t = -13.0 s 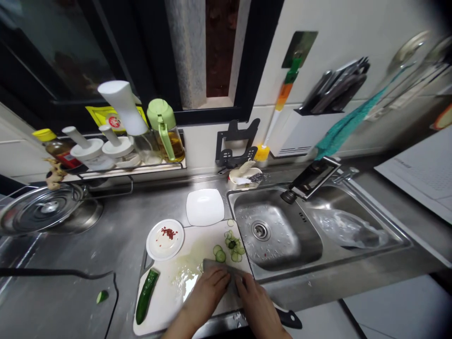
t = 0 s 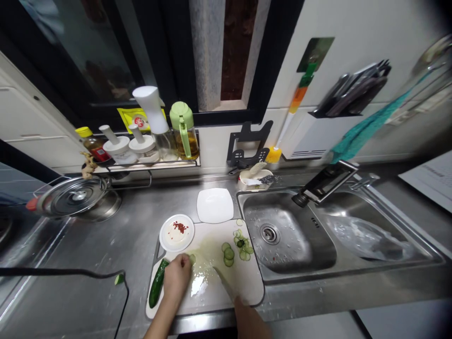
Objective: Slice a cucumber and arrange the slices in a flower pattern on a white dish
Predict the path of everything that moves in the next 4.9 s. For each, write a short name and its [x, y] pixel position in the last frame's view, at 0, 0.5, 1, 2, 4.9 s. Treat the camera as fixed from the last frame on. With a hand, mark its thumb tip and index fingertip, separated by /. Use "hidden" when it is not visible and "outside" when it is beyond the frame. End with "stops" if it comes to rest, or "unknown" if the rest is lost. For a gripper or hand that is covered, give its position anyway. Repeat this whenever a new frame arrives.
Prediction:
round cucumber slice: [229, 253] [229, 253] [229, 253] [228, 253] [209, 261]
left hand: [187, 259]/[189, 263] [179, 260]/[181, 261] [223, 254]/[228, 248] [225, 253]/[227, 252] [204, 260]/[205, 264]

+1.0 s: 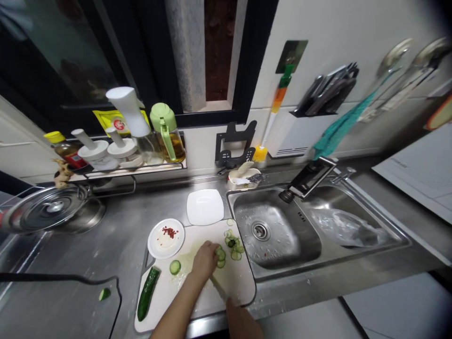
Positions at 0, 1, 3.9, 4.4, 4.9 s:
kitchen knife: [219, 288] [219, 289] hidden hidden [213, 279]
round cucumber slice: [220, 254] [219, 254] [201, 264] stops
left hand: [215, 256]/[219, 249] [216, 254]/[218, 253] [195, 264]/[197, 268] stops
right hand: [220, 298]/[222, 284] [224, 313]/[227, 298] unknown

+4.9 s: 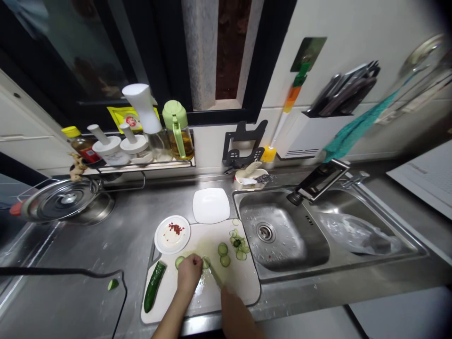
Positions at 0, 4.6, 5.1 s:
round cucumber slice: [206, 263] [180, 263] [180, 264]
left hand: [198, 260]/[201, 264] [173, 263]/[176, 263] [218, 251]/[218, 245]

